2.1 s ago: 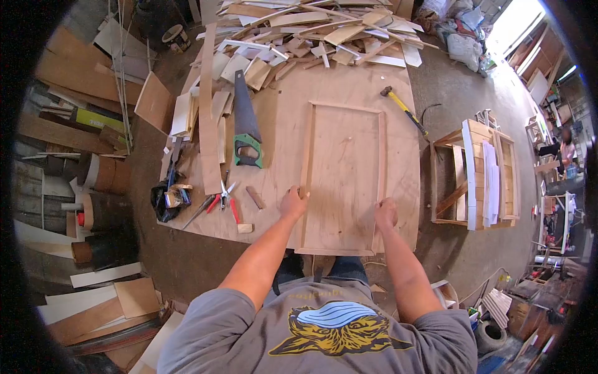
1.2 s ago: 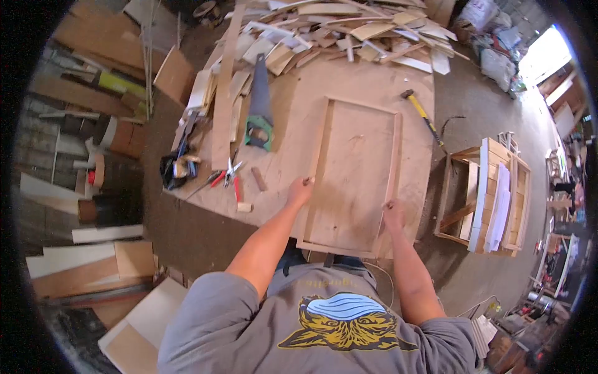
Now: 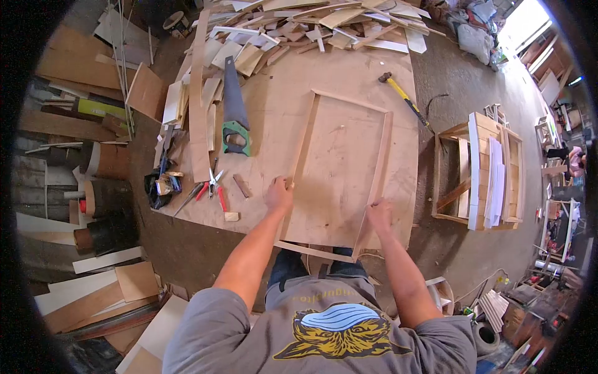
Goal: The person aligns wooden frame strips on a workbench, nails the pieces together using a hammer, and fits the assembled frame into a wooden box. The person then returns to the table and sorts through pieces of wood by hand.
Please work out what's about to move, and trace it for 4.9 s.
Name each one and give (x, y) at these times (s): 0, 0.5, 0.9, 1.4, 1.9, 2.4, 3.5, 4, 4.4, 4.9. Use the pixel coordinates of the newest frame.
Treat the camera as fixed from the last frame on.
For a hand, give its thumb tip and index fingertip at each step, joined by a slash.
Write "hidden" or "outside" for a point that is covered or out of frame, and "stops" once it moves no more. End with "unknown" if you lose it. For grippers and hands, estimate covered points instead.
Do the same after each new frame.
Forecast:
rectangular wooden frame: (335, 174) (329, 180) (335, 183) (335, 187) (337, 187) (339, 173) (342, 161) stops
green-handled hand saw: (235, 112) (235, 112) (235, 112) (235, 112) (235, 112) (235, 112) (233, 106) (189, 94) (196, 97) (193, 104)
left hand: (292, 186)/(284, 179) (295, 163)/(293, 154) (310, 153)/(311, 141) (264, 197)/(250, 193) (262, 183)/(256, 181) (280, 124)/(274, 119) (250, 141)/(223, 130) (201, 125)/(181, 118) (207, 128)/(184, 118) (300, 174)/(288, 159)
right hand: (370, 206)/(376, 205) (346, 227)/(349, 230) (333, 237)/(335, 239) (410, 190)/(418, 182) (418, 195)/(420, 194) (397, 226)/(403, 226) (367, 220)/(375, 221) (366, 220)/(372, 221) (367, 224)/(375, 225) (382, 227)/(388, 230)

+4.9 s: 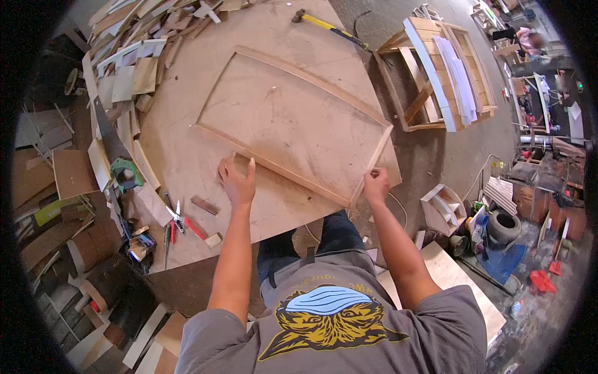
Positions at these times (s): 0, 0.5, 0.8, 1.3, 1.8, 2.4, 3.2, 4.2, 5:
rectangular wooden frame: (294, 123) (259, 124) (256, 122) (255, 130) stops
yellow-handled hammer: (328, 27) (328, 27) (328, 27) (324, 26) (342, 58) (379, 117) (359, 113) stops
left hand: (253, 163)/(233, 154) (287, 162)/(272, 149) (339, 149)/(332, 126) (346, 146)/(340, 124) (344, 150)/(338, 128) stops
right hand: (366, 172)/(373, 172) (323, 186)/(325, 181) (345, 115)/(349, 111) (346, 48)/(350, 34) (358, 70)/(358, 65) (399, 125)/(395, 114) (382, 108)/(373, 102) stops

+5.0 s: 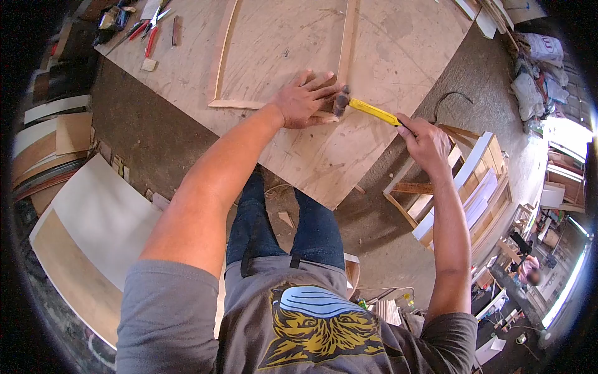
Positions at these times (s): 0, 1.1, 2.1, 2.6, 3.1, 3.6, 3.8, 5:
yellow-handled hammer: (376, 112) (377, 113) (376, 112) (378, 112) (376, 110) (377, 109) (376, 112) (376, 83)
right hand: (401, 130)/(400, 117) (402, 130)/(402, 116) (401, 128)/(400, 115) (402, 129)/(401, 116) (401, 130)/(400, 117) (401, 128)/(401, 115) (400, 131)/(400, 116) (378, 109)/(387, 100)

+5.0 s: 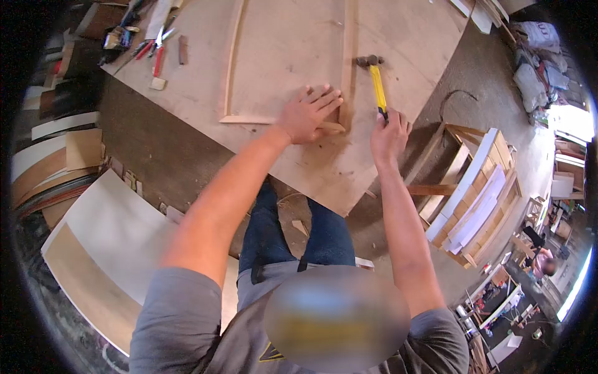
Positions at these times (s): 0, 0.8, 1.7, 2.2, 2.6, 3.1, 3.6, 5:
yellow-handled hammer: (378, 91) (383, 106) stops
black pliers: hidden hidden hidden (135, 0) (141, 4) (107, 8) (135, 69) (264, 211)
left hand: (326, 130)/(342, 101) (156, 105)/(153, 100) (124, 37)/(124, 33) (130, 10)/(130, 7) (134, 14)/(135, 8) (102, 14)/(102, 13) (126, 72)/(134, 64) (287, 145)/(289, 135)
right hand: (382, 116)/(390, 107) (160, 112)/(162, 98) (127, 46)/(129, 32) (115, 24)/(119, 11) (115, 15)/(121, 3) (102, 11)/outside (129, 79)/(140, 75) (260, 213)/(260, 209)

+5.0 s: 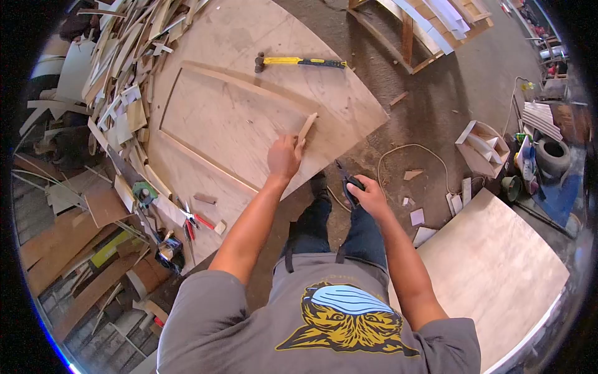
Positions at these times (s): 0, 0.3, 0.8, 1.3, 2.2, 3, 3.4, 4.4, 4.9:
rectangular wooden frame: (234, 126) (249, 140) (259, 144) stops
black pliers: (349, 182) (356, 179) (359, 176) (358, 169) (360, 167) stops
left hand: (303, 142)/(296, 138) (319, 169)/(313, 164) (331, 154)/(323, 148) (337, 129)/(327, 116) (336, 124)/(326, 117) stops
right hand: (348, 186)/(347, 186) (357, 183)/(356, 182) (361, 180)/(360, 177) (362, 174)/(362, 173) (360, 176)/(362, 173) (364, 174)/(365, 166) (363, 174)/(364, 167) (364, 174)/(365, 165) (366, 172)/(367, 162)

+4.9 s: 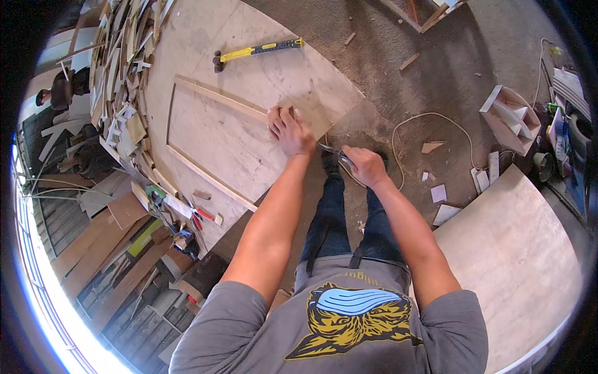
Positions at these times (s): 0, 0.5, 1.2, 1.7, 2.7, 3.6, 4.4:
black pliers: (338, 154) (380, 172) (261, 147) (235, 129) (186, 222) (178, 214) (178, 214)
left hand: (299, 113)/(289, 106) (299, 113)/(289, 107) (228, 151)/(237, 146) (202, 171)/(207, 168) (180, 220)/(186, 222) (202, 216)/(193, 212) (217, 182)/(217, 186)
right hand: (344, 163)/(344, 152) (379, 183)/(383, 172) (262, 156)/(265, 152) (228, 137)/(235, 132) (189, 226)/(185, 218) (193, 205)/(194, 201) (263, 124)/(265, 111)

